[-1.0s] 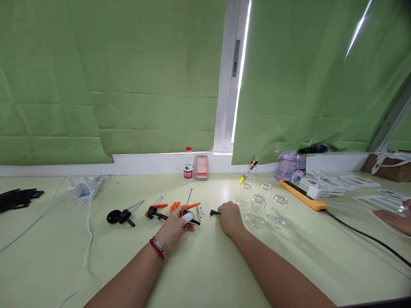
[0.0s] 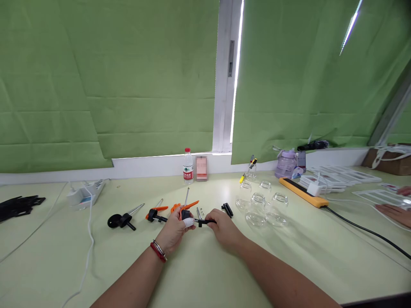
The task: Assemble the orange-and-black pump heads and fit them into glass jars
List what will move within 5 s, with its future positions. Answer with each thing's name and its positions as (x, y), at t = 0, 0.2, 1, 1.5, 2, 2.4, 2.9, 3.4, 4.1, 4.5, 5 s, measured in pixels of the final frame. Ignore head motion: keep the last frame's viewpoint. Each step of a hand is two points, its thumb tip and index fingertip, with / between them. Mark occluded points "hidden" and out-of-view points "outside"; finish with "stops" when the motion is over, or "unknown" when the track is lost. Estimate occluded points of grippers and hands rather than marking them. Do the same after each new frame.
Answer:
orange-and-black pump head: (186, 215) (184, 215) (185, 217) (187, 214) (192, 211) (196, 213) (197, 219) (198, 224) (190, 235) (192, 243) (193, 244)
black plastic spout tube: (205, 222) (204, 222) (203, 224) (201, 226) (204, 234) (206, 238) (206, 240) (205, 239) (191, 224) (193, 229) (194, 230)
small metal screw: hidden hidden hidden hidden hidden hidden hidden (203, 214) (203, 214) (210, 221) (211, 224)
left hand: (195, 220)/(191, 209) (196, 223)/(191, 208) (196, 226)/(191, 206) (193, 222)/(188, 202) (202, 231)/(194, 201) (208, 247)/(196, 198) (210, 252)/(200, 203) (208, 247)/(202, 207) (193, 214)/(198, 216) (195, 219)/(202, 225) (195, 219)/(204, 226)
right hand: (210, 223)/(205, 224) (210, 224)/(205, 225) (210, 228)/(202, 226) (204, 232)/(194, 224) (200, 232)/(196, 225) (203, 228)/(197, 229) (202, 230)/(199, 231) (201, 229)/(197, 230) (211, 221)/(203, 216) (211, 222)/(207, 220) (212, 224)/(210, 226)

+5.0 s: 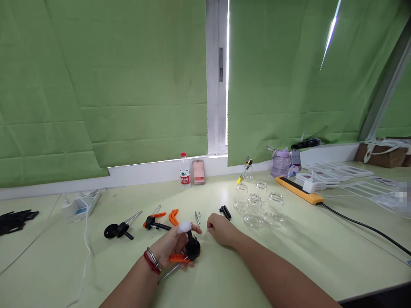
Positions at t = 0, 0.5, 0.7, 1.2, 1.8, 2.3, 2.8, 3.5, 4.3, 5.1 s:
small metal screw: (208, 228) (195, 228) (195, 230) (195, 235) (195, 235) (195, 237) stops
left hand: (192, 225)/(201, 231) (195, 226)/(204, 238) (196, 227)/(202, 240) (197, 227)/(200, 243) (198, 226)/(202, 241) (198, 228)/(203, 238) stops
right hand: (211, 228)/(209, 231) (198, 234)/(195, 231) (197, 237)/(196, 234) (196, 241)/(196, 238) (197, 242)/(194, 239) (196, 245)/(198, 240) (196, 245)/(196, 239) (196, 245)/(196, 238) (197, 245)/(197, 239) (197, 250)/(198, 237)

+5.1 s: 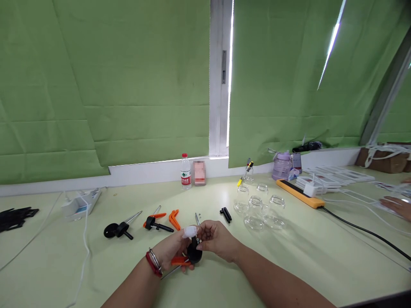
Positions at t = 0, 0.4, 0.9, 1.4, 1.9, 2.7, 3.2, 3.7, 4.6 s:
orange-and-black pump head: (193, 254) (193, 254) (192, 254) (192, 254) (192, 254) (192, 254) (195, 245) (189, 222) (186, 231)
black plastic spout tube: (194, 240) (194, 241) (193, 240) (193, 240) (193, 240) (192, 238) (190, 228) (188, 239) (184, 260)
left hand: (199, 228)/(205, 237) (200, 227)/(205, 241) (199, 226)/(204, 243) (199, 226)/(205, 242) (197, 224)/(205, 241) (195, 224)/(203, 239) (185, 213)/(205, 229) (180, 211)/(189, 210) (188, 234)/(190, 222)
right hand: (197, 251)/(199, 238) (197, 251)/(201, 240) (197, 250)/(202, 240) (197, 250)/(202, 241) (196, 249)/(198, 242) (196, 248)/(195, 241) (198, 238)/(192, 226) (194, 250)/(187, 233) (204, 238)/(193, 243)

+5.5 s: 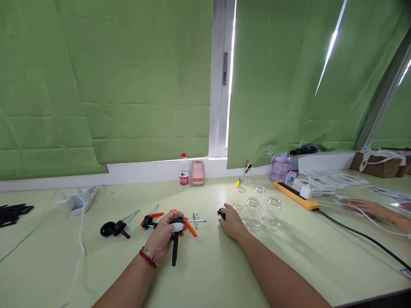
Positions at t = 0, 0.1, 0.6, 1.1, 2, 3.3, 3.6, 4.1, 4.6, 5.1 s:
orange-and-black pump head: (178, 226) (178, 226) (178, 223) (135, 220) (137, 225) stops
black plastic spout tube: (174, 255) (174, 255) (181, 245) (148, 229) (157, 229) stops
black pump body with metal rod: (119, 228) (119, 228) (119, 228) hidden hidden (126, 210) (141, 206) (143, 208) (150, 208) (154, 210)
left hand: (184, 227)/(183, 217) (184, 226)/(182, 216) (180, 216)/(177, 210) (138, 208)/(130, 206) (131, 214)/(127, 211) (132, 209)/(124, 201) (145, 206)/(139, 199) (149, 208)/(143, 203) (155, 209)/(150, 202) (158, 212)/(156, 203)
right hand: (221, 219)/(219, 214) (221, 220)/(219, 215) (209, 225)/(205, 219) (204, 240)/(198, 235) (207, 233)/(203, 226) (203, 236)/(194, 226) (202, 237)/(192, 229) (194, 236)/(186, 231) (177, 225)/(176, 227) (178, 220)/(180, 223)

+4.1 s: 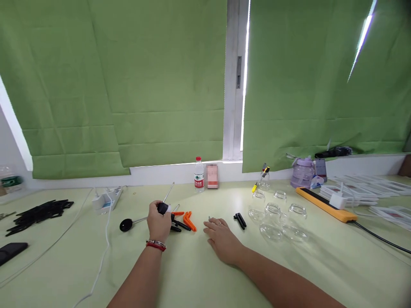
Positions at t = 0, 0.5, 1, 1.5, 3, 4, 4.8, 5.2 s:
black pump body with metal rod: (162, 208) (168, 208) (172, 210) (187, 215) (195, 222) (202, 228) (194, 223) (191, 221)
orange lever handle: (189, 222) (189, 222) (190, 219) (224, 205) (222, 212) (214, 223) (204, 217) (201, 215)
metal pin: (211, 224) (211, 224) (211, 224) (211, 224) (211, 224) (211, 224) (211, 224) (208, 232)
left hand: (167, 208)/(162, 203) (173, 209)/(168, 203) (176, 212)/(173, 203) (195, 218)/(192, 209) (204, 228)/(200, 218) (215, 242)/(210, 219) (194, 212)/(197, 212) (191, 211)/(197, 210)
right hand: (211, 239)/(202, 233) (193, 226)/(192, 228) (194, 221)/(196, 225) (229, 206)/(224, 213) (225, 219)/(220, 226) (218, 227)/(212, 229) (223, 226)/(217, 224) unknown

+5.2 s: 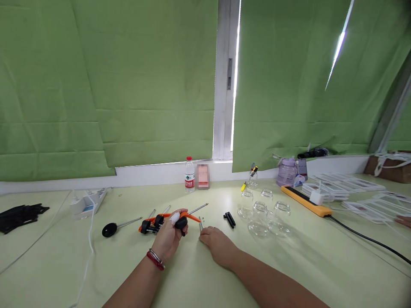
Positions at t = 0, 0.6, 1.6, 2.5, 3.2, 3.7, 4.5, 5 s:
black pump body with metal rod: (181, 222) (185, 226) (193, 233) (206, 249) (207, 251) (204, 249) stops
orange lever handle: (191, 216) (193, 220) (201, 228) (216, 244) (214, 241) (216, 242) (209, 244) (203, 242)
metal pin: (198, 235) (192, 250) hidden (209, 227) (206, 232) (211, 228) (206, 235) hidden
left hand: (181, 213)/(187, 211) (183, 213)/(192, 213) (191, 217)/(200, 219) (207, 231)/(216, 235) (213, 242)/(215, 243) (213, 245)/(215, 238) (217, 252)/(219, 248) (215, 253)/(217, 244)

